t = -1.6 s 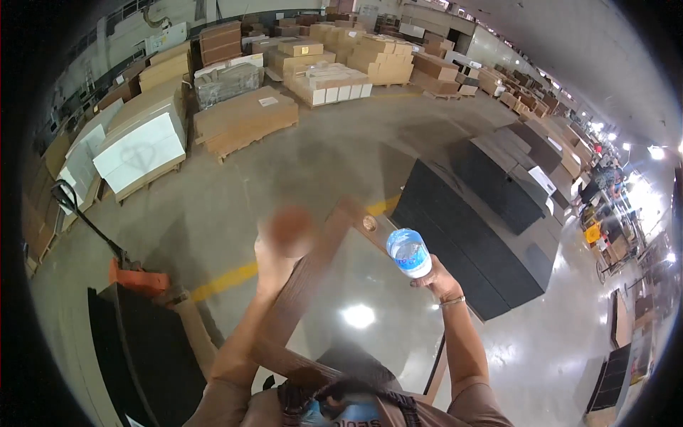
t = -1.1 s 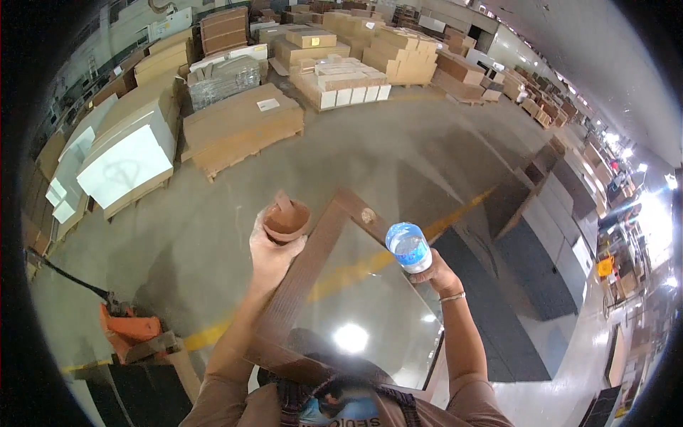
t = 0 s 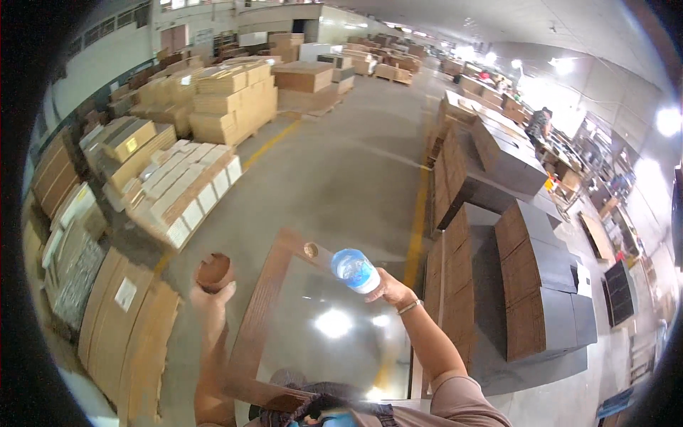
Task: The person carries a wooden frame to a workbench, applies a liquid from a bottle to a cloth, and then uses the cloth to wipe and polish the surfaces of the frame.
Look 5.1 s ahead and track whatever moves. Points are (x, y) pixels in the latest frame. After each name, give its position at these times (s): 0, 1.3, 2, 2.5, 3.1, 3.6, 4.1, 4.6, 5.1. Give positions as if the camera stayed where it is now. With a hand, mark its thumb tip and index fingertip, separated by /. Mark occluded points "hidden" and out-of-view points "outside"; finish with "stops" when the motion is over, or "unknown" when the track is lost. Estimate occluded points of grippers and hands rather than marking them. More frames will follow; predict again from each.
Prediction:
brown wooden frame with glass pane: (333, 331) (371, 116) (384, 91) (389, 85) (397, 74) (401, 72) (404, 69) (408, 67) (411, 65)
small brown cup of putty with a blade: (215, 274) (340, 88) (373, 67) (377, 64) (387, 60) (393, 59) (398, 56) (402, 56) (408, 56)
cut-off plastic bottle with blue label and white contents: (356, 272) (392, 106) (399, 86) (403, 80) (406, 71) (410, 69) (413, 67) (415, 65) (419, 64)
left hand: (231, 285)/(211, 260) (344, 92)/(339, 87) (376, 69)/(373, 67) (380, 65)/(377, 63) (389, 62)/(388, 59) (394, 60)/(393, 59) (400, 57)/(399, 57) (404, 57)/(403, 56) (409, 57)/(409, 56)
right hand: (365, 301)/(353, 276) (391, 111)/(389, 108) (399, 88)/(398, 87) (402, 82)/(402, 81) (406, 73)/(405, 72) (409, 71)/(409, 70) (412, 68)/(412, 68) (414, 66)/(414, 66) (418, 65)/(418, 65)

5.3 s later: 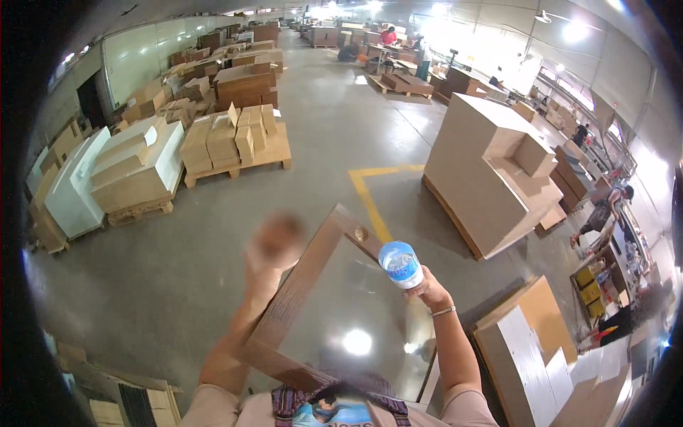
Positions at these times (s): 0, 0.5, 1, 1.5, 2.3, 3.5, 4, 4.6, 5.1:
brown wooden frame with glass pane: (350, 312) (349, 173) (346, 115) (344, 86) (338, 66) (328, 50) (323, 47) (317, 43) (313, 42)
small brown cup of putty with a blade: (279, 236) (275, 131) (304, 77) (312, 62) (314, 48) (316, 38) (312, 35) (309, 33) (305, 33)
cut-off plastic bottle with blue label and white contents: (401, 265) (368, 143) (360, 99) (354, 76) (344, 60) (335, 46) (330, 43) (323, 40) (319, 38)
left hand: (281, 237)/(283, 234) (270, 119)/(274, 117) (309, 78)/(306, 74) (316, 64)/(312, 62) (317, 50)/(313, 48) (318, 39)/(317, 38) (314, 36)/(313, 35) (311, 34)/(309, 33) (307, 33)/(306, 33)
right hand: (409, 291)/(397, 272) (373, 156)/(366, 147) (362, 106)/(359, 102) (356, 79)/(353, 78) (346, 63)/(345, 61) (336, 47)/(335, 47) (331, 44)/(330, 43) (323, 41)/(323, 41) (319, 39)/(318, 39)

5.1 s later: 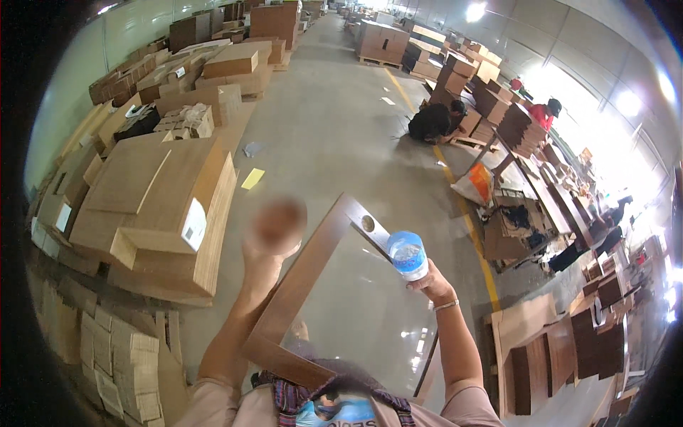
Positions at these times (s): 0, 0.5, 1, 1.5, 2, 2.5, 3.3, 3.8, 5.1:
brown wooden frame with glass pane: (350, 304) (352, 163) (358, 110) (356, 73) (362, 57) (369, 50) (387, 47) (399, 45) (421, 46)
small brown cup of putty with a blade: (279, 222) (319, 92) (332, 62) (339, 44) (345, 36) (358, 30) (380, 31) (394, 33) (420, 36)
cut-off plastic bottle with blue label and white contents: (408, 256) (390, 142) (386, 96) (376, 67) (374, 53) (382, 48) (398, 46) (408, 45) (428, 46)
left hand: (295, 239)/(285, 212) (326, 99)/(321, 90) (338, 66)/(335, 61) (341, 47)/(341, 44) (347, 38)/(347, 37) (360, 32)/(360, 31) (381, 33)/(381, 31) (395, 34)/(395, 33) (421, 38)/(421, 36)
right hand: (409, 286)/(401, 263) (391, 156)/(389, 147) (387, 103)/(383, 98) (376, 71)/(375, 69) (373, 56)/(373, 55) (380, 50)/(381, 49) (397, 46)/(396, 47) (407, 46)/(407, 45) (428, 46)/(428, 47)

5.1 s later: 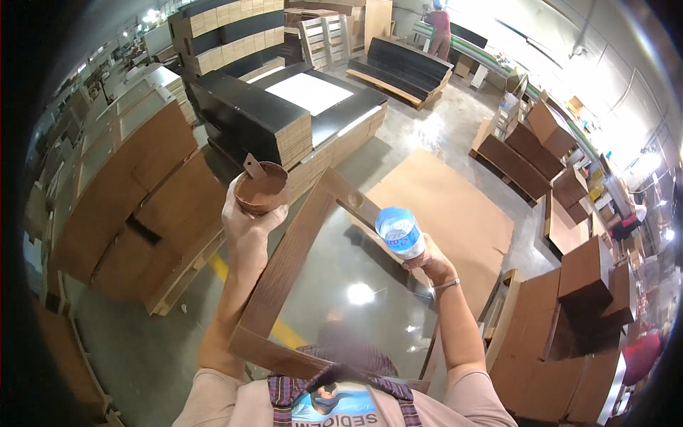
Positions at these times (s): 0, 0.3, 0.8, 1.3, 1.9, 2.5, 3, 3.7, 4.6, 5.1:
brown wooden frame with glass pane: (347, 280) (350, 195) (345, 123) (371, 92) (421, 73) (445, 64) (467, 63) (486, 65) (509, 69) (522, 76)
small brown cup of putty with a blade: (260, 189) (295, 109) (320, 60) (352, 47) (408, 42) (441, 38) (461, 42) (487, 48) (505, 57) (521, 67)
cut-off plastic bottle with blue label and white contents: (400, 234) (397, 159) (386, 106) (401, 84) (442, 70) (463, 65) (481, 64) (501, 68) (519, 72) (532, 80)
left hand: (284, 208)/(262, 173) (308, 117)/(296, 95) (328, 63)/(322, 52) (359, 50)/(355, 43) (413, 43)/(411, 38) (444, 38)/(444, 35) (464, 43)/(463, 41) (489, 48)/(489, 46) (507, 56)/(507, 56) (522, 66)/(522, 66)
right hand: (407, 261)/(399, 236) (401, 168)/(394, 167) (386, 111)/(384, 114) (401, 89)/(401, 87) (438, 74)/(440, 72) (460, 66)/(462, 67) (479, 65)/(481, 66) (498, 68)/(499, 69) (517, 72)/(518, 72) (529, 79)/(530, 81)

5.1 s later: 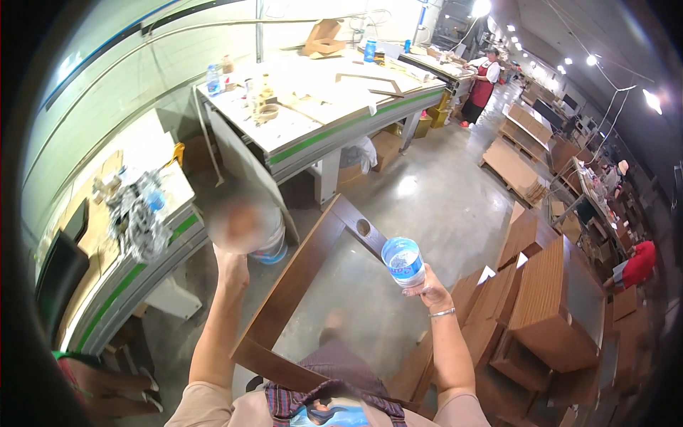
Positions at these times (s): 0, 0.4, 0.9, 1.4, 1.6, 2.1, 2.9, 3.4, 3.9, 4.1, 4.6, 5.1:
brown wooden frame with glass pane: (344, 307) (364, 204) (383, 164) (381, 136) (378, 122) (375, 102) (367, 80) (365, 73) (362, 80) stops
small brown cup of putty with a blade: (241, 223) (279, 147) (281, 125) (278, 125) (274, 128) (280, 117) stops
cut-off plastic bottle with blue label and white contents: (403, 263) (408, 166) (422, 129) (409, 99) (400, 88) (389, 80) (377, 71) (366, 61) (357, 67) stops
left hand: (246, 229)/(239, 210) (284, 143)/(279, 138) (290, 129)/(280, 122) (285, 129)/(273, 124) (283, 133)/(269, 127) (316, 98)/(315, 101) (353, 85)/(349, 91) (359, 78)/(356, 81) (344, 84)/(346, 88) (342, 86)/(344, 90) (343, 87)/(345, 91) (346, 94)/(346, 101)
right hand: (407, 292)/(400, 271) (409, 181)/(405, 173) (417, 143)/(420, 134) (410, 105)/(408, 104) (407, 92)/(402, 94) (395, 85)/(387, 84) (383, 75)/(376, 73) (374, 65)/(366, 64) (364, 71)/(359, 71) stops

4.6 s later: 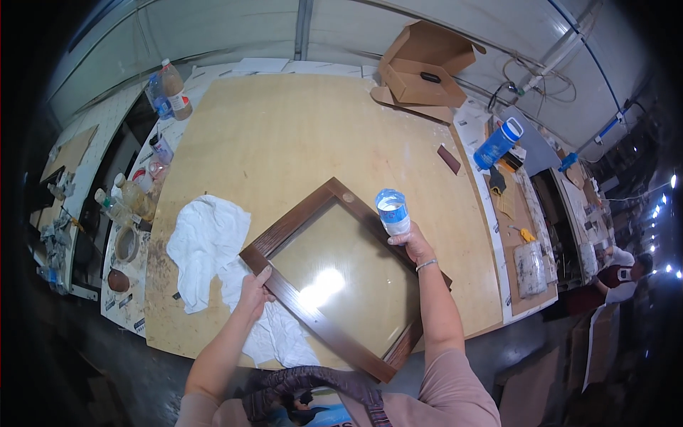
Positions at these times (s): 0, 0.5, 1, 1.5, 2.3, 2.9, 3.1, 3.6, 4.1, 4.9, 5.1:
cut-off plastic bottle with blue label and white contents: (393, 212) (377, 228) (248, 282) (174, 329) (137, 309) (153, 279) (142, 295) (133, 308) (127, 315) (154, 268) (164, 260)
left hand: (270, 267)/(277, 274) (277, 278)/(269, 291) (262, 313)/(244, 293) (186, 352)/(171, 332) (153, 328)/(145, 316) (144, 301)/(138, 285) (142, 307)/(131, 280) (133, 315)/(121, 295) (135, 326)/(125, 307) (147, 309)/(140, 291) (157, 308)/(153, 294)
right hand: (392, 241)/(389, 221) (370, 264)/(366, 224) (250, 321)/(239, 283) (171, 353)/(171, 325) (137, 332)/(134, 310) (149, 296)/(151, 271) (142, 307)/(144, 285) (137, 315)/(135, 295) (123, 324)/(123, 311) (156, 284)/(155, 265) (170, 273)/(168, 254)

